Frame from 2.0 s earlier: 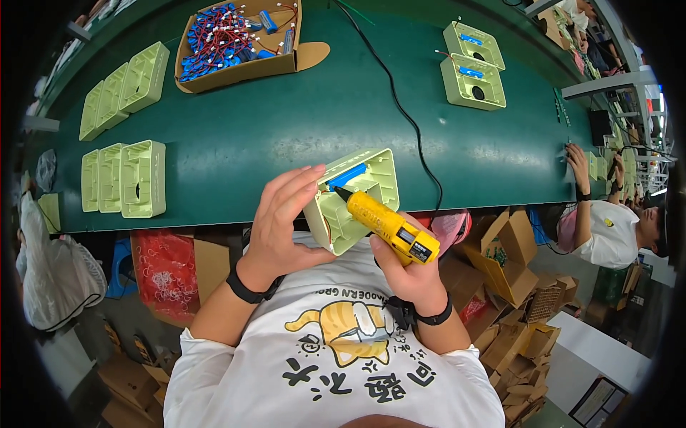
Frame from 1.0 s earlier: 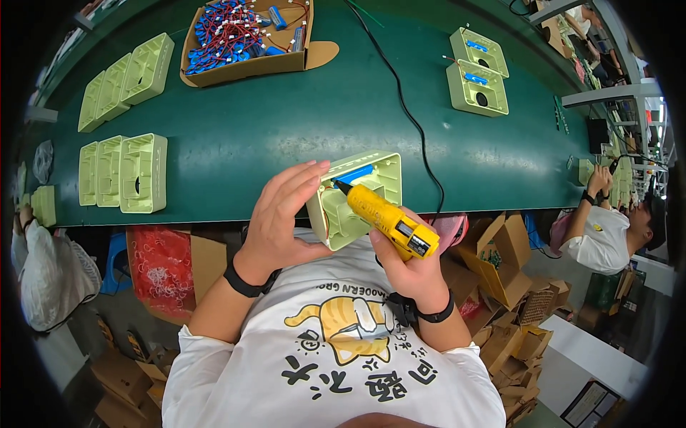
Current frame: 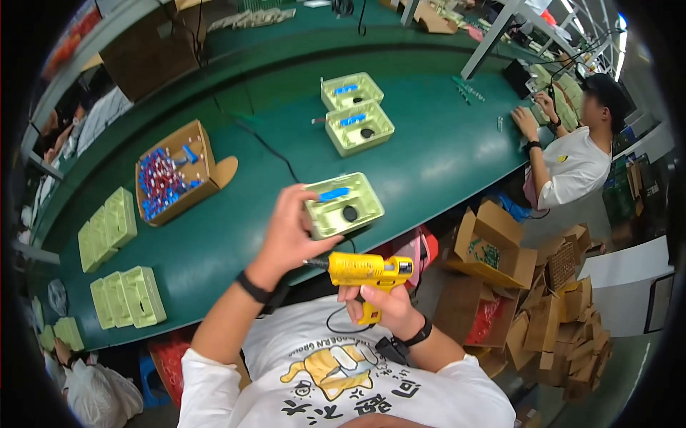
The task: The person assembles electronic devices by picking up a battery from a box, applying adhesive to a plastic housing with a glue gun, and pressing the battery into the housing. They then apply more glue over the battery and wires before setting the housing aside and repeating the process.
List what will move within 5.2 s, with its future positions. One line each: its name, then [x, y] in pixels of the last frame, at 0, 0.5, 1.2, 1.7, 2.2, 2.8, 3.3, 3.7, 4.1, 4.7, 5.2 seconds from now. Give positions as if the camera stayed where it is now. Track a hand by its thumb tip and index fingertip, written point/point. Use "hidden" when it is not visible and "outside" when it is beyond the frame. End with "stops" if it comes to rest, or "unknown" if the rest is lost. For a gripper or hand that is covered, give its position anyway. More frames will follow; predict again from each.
yellow hot glue gun: [368, 272] [387, 217] [343, 210] [346, 216] [341, 192] [341, 197] [329, 208] [329, 187] [339, 194] [352, 194] [350, 197]
light green plastic housing: [342, 205] [451, 145] stops
light green plastic housing: [118, 300] [118, 300] [118, 300] [118, 300] [118, 300] [118, 300] [118, 300] [118, 300] [135, 300] [226, 291] [263, 262]
light green plastic housing: [143, 296] [143, 296] [143, 296] [143, 296] [143, 296] [143, 296] [143, 296] [143, 296] [165, 288] [240, 233] [259, 207]
translucent glue stick: hidden hidden hidden [227, 220] [289, 276] [277, 258] [276, 272] [307, 259] [424, 239] stops
left hand: [331, 239]/[315, 194] [270, 132]/[270, 100] outside [189, 283]/[160, 263] [292, 279]/[290, 286] [286, 256]/[291, 292] [279, 258]/[288, 296] [188, 269]/[195, 267] [145, 303]/[143, 295] [224, 268]/[223, 263] [209, 169]/[202, 167]
right hand: [365, 289]/[348, 290] [376, 233]/[369, 225] [331, 228]/[328, 215] [334, 232]/[331, 217] [329, 223]/[336, 199] [328, 221]/[339, 197] [316, 231]/[326, 207] [319, 209]/[326, 188] [328, 211]/[326, 203] [342, 211]/[338, 203] [339, 215]/[334, 206]

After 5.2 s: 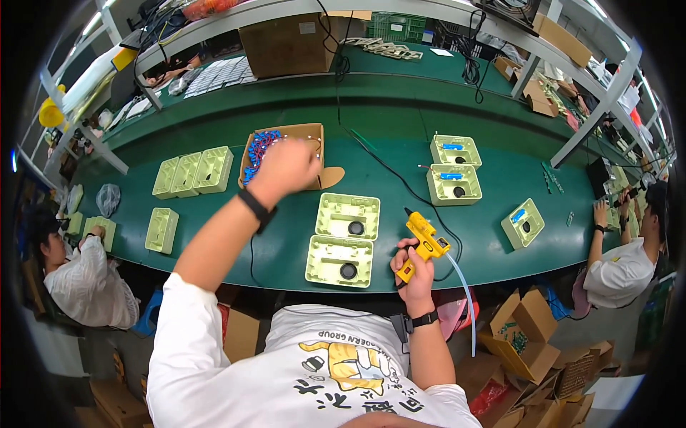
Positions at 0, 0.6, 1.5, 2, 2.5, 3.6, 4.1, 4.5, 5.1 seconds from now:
yellow hot glue gun: [424, 238] [422, 236] [424, 236] [370, 264] [365, 258] [401, 269] [396, 277] [400, 277] [404, 277]
translucent glue stick: [469, 300] [467, 298] [467, 296] [465, 273] [462, 271] [484, 286] [464, 325] [470, 314] [477, 311]
blue battery with wire lead: hidden hidden hidden [308, 251] [287, 249] [327, 277] [347, 254] [351, 254] [354, 257]
left hand: [313, 166]/[307, 162] [306, 155]/[306, 151] [272, 173]/[280, 173] [301, 243]/[307, 239] [289, 246]/[291, 230] [324, 279]/[333, 272] [343, 263]/[343, 250] [346, 264]/[345, 255] [345, 268]/[345, 260]
right hand: [410, 249]/[408, 240] [408, 247]/[406, 239] [413, 249]/[409, 240] [367, 279]/[367, 274] [357, 270]/[364, 269] [387, 281]/[391, 278] [388, 286]/[393, 281] stops

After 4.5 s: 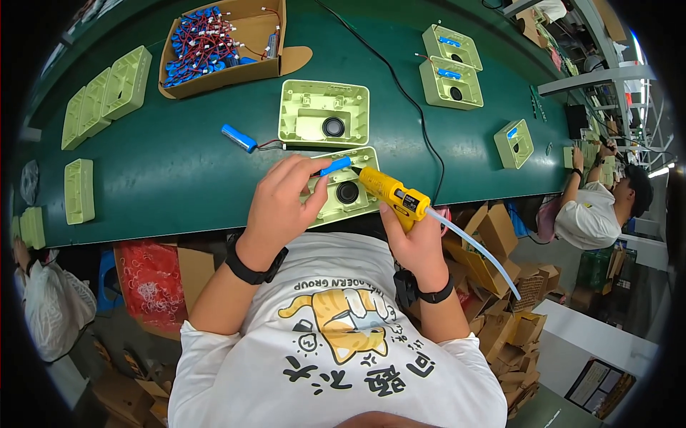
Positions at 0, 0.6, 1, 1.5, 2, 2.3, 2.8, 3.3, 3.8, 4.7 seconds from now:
left hand: [326, 180]/[325, 168] [323, 185]/[324, 175] [322, 193]/[325, 171] [316, 193]/[319, 173] [313, 190]/[319, 167] [307, 169]/[306, 153] [316, 173]/[315, 158] [313, 175]/[308, 165] [315, 173]/[311, 162] [306, 182]/[307, 171]
right hand: [381, 207]/[388, 197] [386, 209]/[388, 200] [379, 205]/[380, 195] [375, 202]/[378, 191] [378, 205]/[379, 193] [378, 206]/[378, 193] [375, 211]/[376, 206] [375, 214]/[375, 211] [376, 209]/[374, 201] [374, 204]/[374, 196]

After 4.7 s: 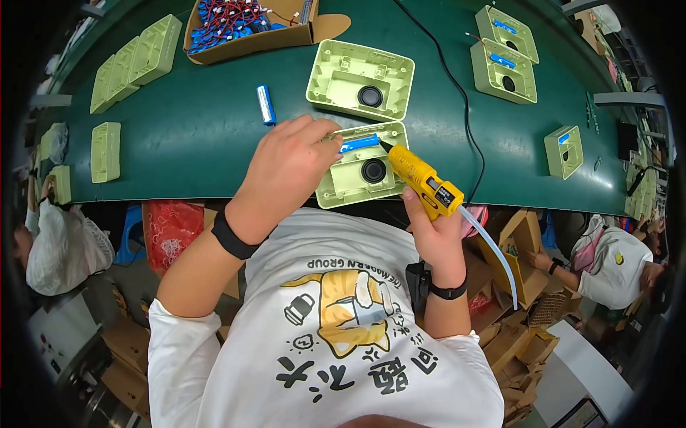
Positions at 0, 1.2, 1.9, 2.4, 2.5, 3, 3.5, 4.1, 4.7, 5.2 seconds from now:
yellow hot glue gun: [424, 181] [423, 179] [424, 179] [422, 182] [422, 181] [425, 186] [383, 181] [384, 185] [395, 183] [411, 194]
light green plastic housing: [360, 164] [362, 165] [362, 163] [362, 164] [362, 163] [358, 164] [359, 166] [360, 167] [356, 164] [375, 175]
translucent glue stick: [499, 254] [497, 250] [500, 248] [494, 258] [497, 257] [508, 271] [484, 253] [476, 270] [493, 262] [521, 239]
blue battery with wire lead: [357, 142] [361, 143] [363, 141] [359, 143] [358, 142] [353, 143] [351, 142] [350, 142] [347, 141] [372, 154]
left hand: [334, 157]/[335, 146] [327, 153]/[336, 141] [336, 169]/[335, 149] [320, 176]/[330, 149] [320, 178]/[333, 151] [332, 206]/[339, 156] [337, 203]/[335, 160] [338, 203]/[326, 165] [336, 199]/[320, 155] [343, 212]/[332, 150]
right hand: [404, 191]/[406, 182] [402, 191]/[404, 180] [404, 191]/[406, 183] [402, 190]/[405, 189] [402, 189]/[406, 185] [408, 196]/[412, 192] [372, 198]/[381, 197] [369, 200]/[379, 198] [381, 201]/[387, 190] [404, 211]/[397, 191]

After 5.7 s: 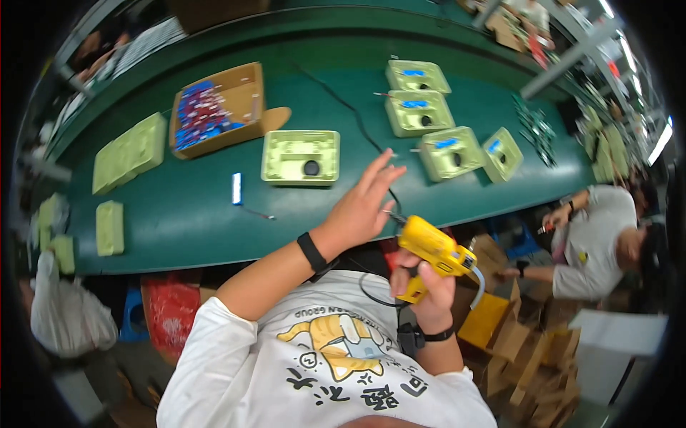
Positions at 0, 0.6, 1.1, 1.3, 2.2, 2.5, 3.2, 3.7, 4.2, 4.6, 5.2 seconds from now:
yellow hot glue gun: [436, 247] [406, 178] [407, 214] [394, 207] [338, 181] [340, 190] [340, 235] [344, 236] [344, 234] [351, 237] [355, 235]
light green plastic housing: [300, 157] [300, 157] [318, 196] [307, 193] [307, 193] [311, 202] [296, 238] [297, 237] stops
translucent glue stick: [481, 284] [441, 227] [456, 267] [460, 251] [445, 165] [445, 186] [432, 277] [434, 283] [438, 268] [442, 271] [442, 274]
blue battery with wire lead: [237, 188] [249, 161] [269, 207] [242, 205] [256, 218] [275, 209] [248, 235] [280, 222] [287, 220] stops
left hand: [386, 205]/[392, 171] [257, 165]/[250, 165] [270, 211]/[276, 204] [249, 209]/[257, 202] [283, 224]/[269, 210] [309, 238]/[277, 201] [245, 247]/[244, 224] [286, 232]/[275, 224] [291, 231]/[276, 227] [291, 231]/[276, 230] [283, 241]/[279, 231]
right hand: [425, 267]/[407, 257] [394, 185]/[382, 183] [391, 219]/[381, 207] [379, 224]/[369, 215] [331, 198]/[338, 200] [331, 207]/[335, 207] [335, 249]/[339, 245] [338, 251]/[343, 247] [337, 248]/[340, 242] [340, 251]/[342, 242] [344, 251]/[347, 243]

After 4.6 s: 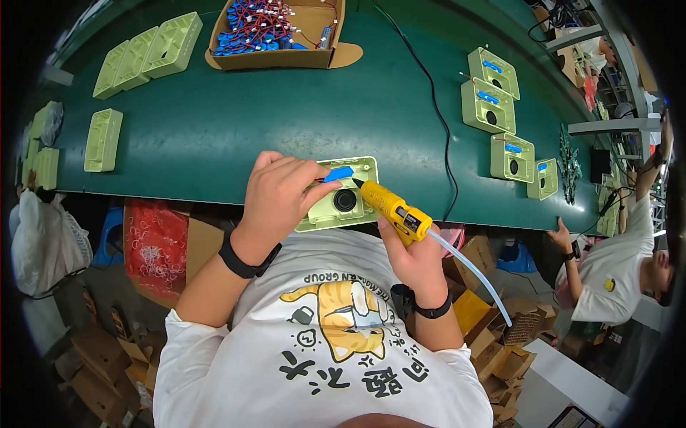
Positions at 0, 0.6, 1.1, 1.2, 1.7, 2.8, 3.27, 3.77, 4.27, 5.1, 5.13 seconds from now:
yellow hot glue gun: [396, 210] [398, 208] [387, 207] [384, 208] [385, 209] [393, 233] [391, 232] [425, 233] [479, 249] [442, 160] [442, 161]
light green plastic housing: [336, 194] [337, 192] [332, 192] [333, 191] [332, 194] [359, 208] [357, 206] [354, 202] [487, 156] stops
translucent glue stick: [478, 273] [473, 274] [461, 280] [456, 285] [462, 284] [478, 293] [482, 286] [496, 262] [491, 296] [479, 226] [479, 227]
blue battery with wire lead: [336, 174] [333, 176] [334, 176] [334, 175] [334, 174] [362, 186] [360, 185] [356, 183] [486, 144] stops
left hand: [334, 186]/[317, 180] [319, 194]/[317, 181] [310, 215]/[319, 181] [312, 223]/[319, 184] [311, 230]/[319, 181] [334, 243]/[336, 213] unknown
right hand: [381, 222]/[384, 212] [383, 221]/[386, 214] [372, 219]/[377, 215] [371, 219]/[377, 212] [374, 222]/[380, 219] [374, 251]/[370, 238] [374, 253]/[373, 237] [412, 252]/[394, 241] [473, 269]/[452, 271] [434, 167]/[421, 169] [435, 168]/[422, 169]

